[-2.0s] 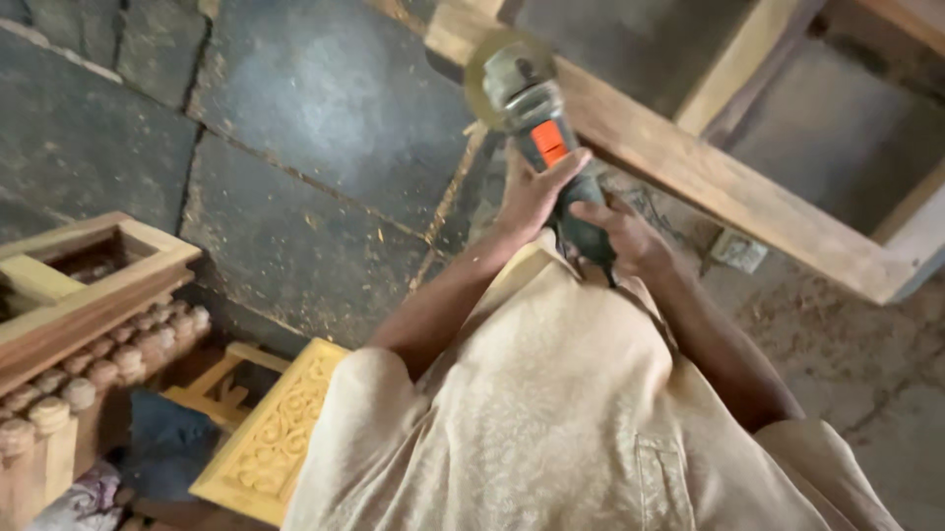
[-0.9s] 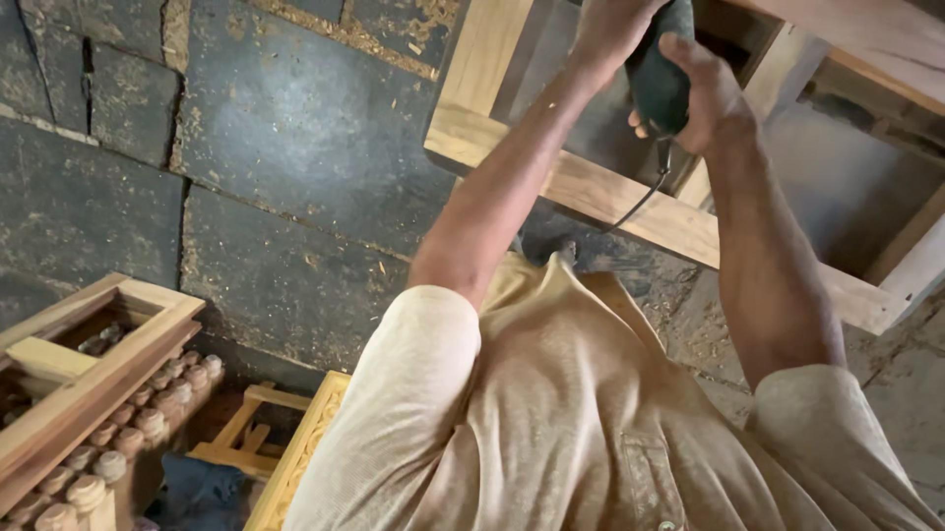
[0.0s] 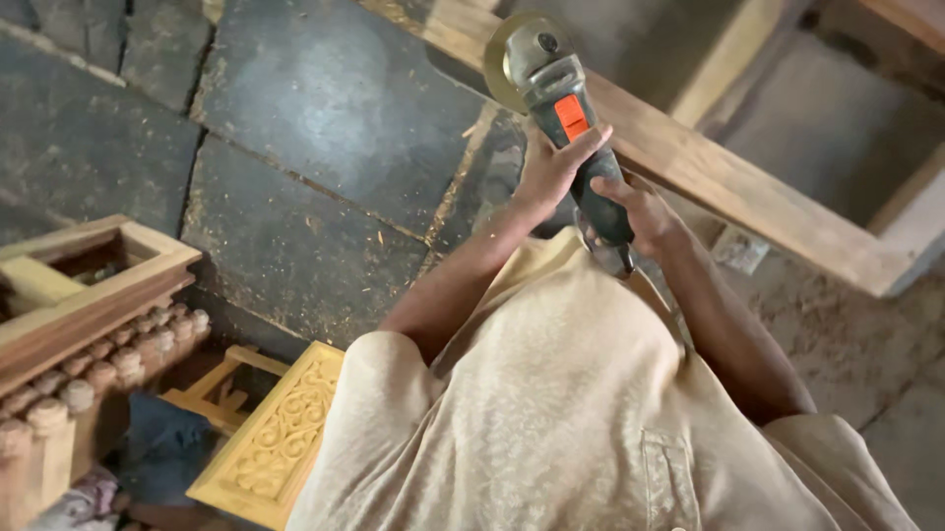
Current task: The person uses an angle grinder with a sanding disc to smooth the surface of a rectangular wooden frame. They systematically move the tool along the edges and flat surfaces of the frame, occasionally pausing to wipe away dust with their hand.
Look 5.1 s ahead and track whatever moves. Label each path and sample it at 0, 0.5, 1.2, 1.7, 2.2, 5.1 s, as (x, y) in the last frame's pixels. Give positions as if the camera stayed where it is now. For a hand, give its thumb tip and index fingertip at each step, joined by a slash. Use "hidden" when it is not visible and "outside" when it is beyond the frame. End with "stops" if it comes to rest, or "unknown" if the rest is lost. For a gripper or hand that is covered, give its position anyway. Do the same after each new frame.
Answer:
angle grinder with orange switch: (571, 130) (717, 202) (615, 179) (514, 134) (777, 260) (837, 456)
rectangular wooden frame with crossbar: (738, 74) (738, 74) (738, 74) (738, 74) (738, 74) (692, 72)
left hand: (602, 131)/(582, 117) (755, 241)/(745, 207) (648, 213)/(636, 158) (543, 152)/(527, 122) (803, 301)/(792, 251) (766, 16)/outside
right hand: (598, 182)/(583, 188) (714, 275)/(689, 265) (610, 254)/(600, 235) (532, 203)/(529, 183) (733, 323)/(704, 308) (804, 466)/(784, 430)

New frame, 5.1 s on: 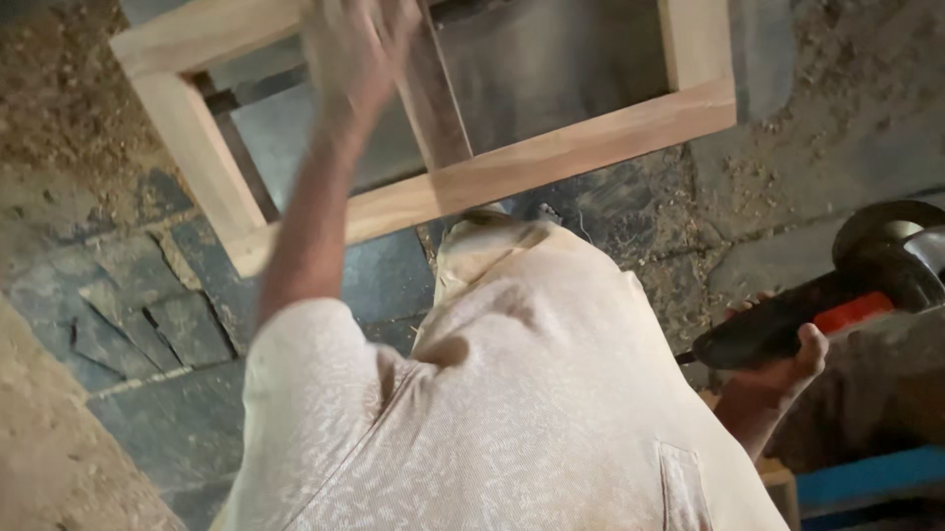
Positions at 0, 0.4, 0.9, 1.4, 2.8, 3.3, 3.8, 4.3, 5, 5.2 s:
angle grinder with orange switch: (834, 299) (833, 280) (833, 286) (837, 274) (829, 276) (815, 277) (843, 268) (839, 265) (822, 252) (825, 248)
rectangular wooden frame with crossbar: (425, 81) (430, 77) (438, 67) (465, 54) (458, 65) (469, 71) (467, 60) (465, 62) (433, 65) (442, 92)
left hand: (411, 16)/outside (456, 217)/(404, 156) (462, 205)/(411, 140) (482, 194)/(434, 129) (482, 181)/(427, 121) (474, 183)/(427, 124) (487, 174)/(430, 118) (480, 171)/(430, 112) (444, 200)/(455, 156) (413, 233)/(436, 166)
right hand: (804, 332)/(770, 303) (817, 310)/(787, 279) (809, 317)/(774, 287) (810, 308)/(777, 282) (817, 313)/(785, 283) (815, 303)/(785, 270) (822, 306)/(785, 281) (817, 299)/(786, 275) (797, 283)/(774, 254) (808, 272)/(779, 244)

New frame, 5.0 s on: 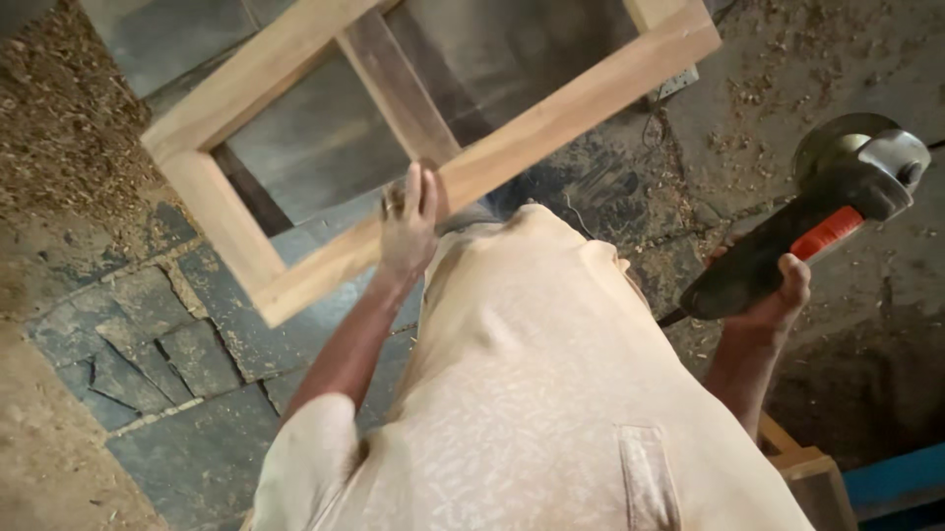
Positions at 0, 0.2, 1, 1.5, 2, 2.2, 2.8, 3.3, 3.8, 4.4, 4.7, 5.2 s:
angle grinder with orange switch: (809, 224) (812, 219) (799, 203) (822, 203) (755, 105) (714, 71) (800, 98) (819, 70) (715, 29) outside outside outside
rectangular wooden frame with crossbar: (396, 91) (398, 115) outside (436, 46) (466, 49) stops
left hand: (423, 218)/(427, 174) (384, 251)/(397, 184) outside outside (761, 116)/(777, 136) (721, 77)/(743, 66) (764, 213)/(778, 113) (773, 207)/(752, 132) (729, 58)/(717, 37) outside outside outside
right hand: (787, 260)/(761, 232) (797, 246)/(766, 222) (777, 230)/(751, 213) (793, 237)/(758, 217) (760, 184)/(700, 147) (710, 181)/(695, 107) (787, 173)/(777, 113) (861, 84)/(792, 79) (700, 81)/(693, 32) (628, 97)/(618, 44) (601, 62)/(593, 24) outside

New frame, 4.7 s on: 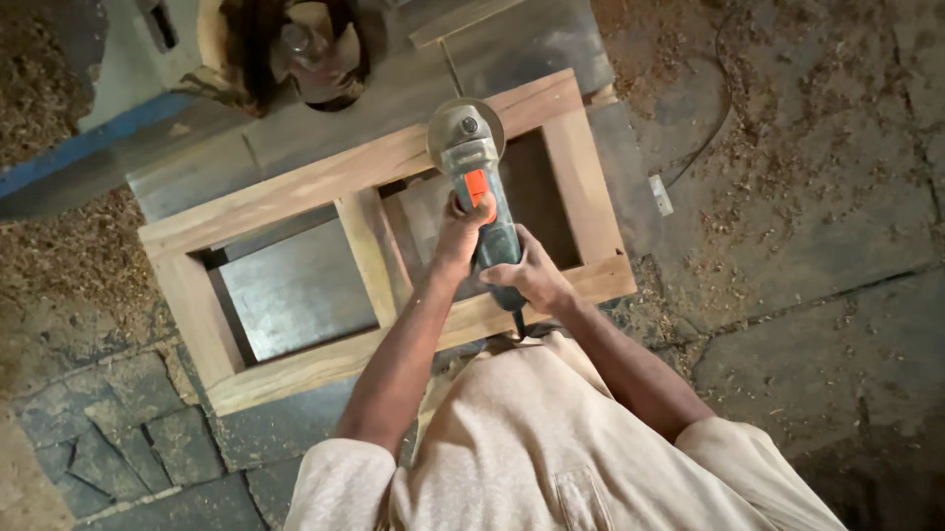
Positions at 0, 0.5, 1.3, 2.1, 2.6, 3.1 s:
angle grinder with orange switch: (478, 189) (555, 144) (501, 145) (580, 244) (589, 184) (592, 206)
left hand: (490, 201)/(483, 189) (574, 152)/(563, 142) (523, 154)/(516, 139) (605, 267)/(586, 231) (611, 198)/(603, 173) (616, 222)/(606, 194)
right hand: (488, 274)/(489, 233) (554, 199)/(550, 188) (511, 200)/(510, 189) (584, 304)/(577, 291) (586, 232)/(579, 224) (590, 256)/(582, 246)

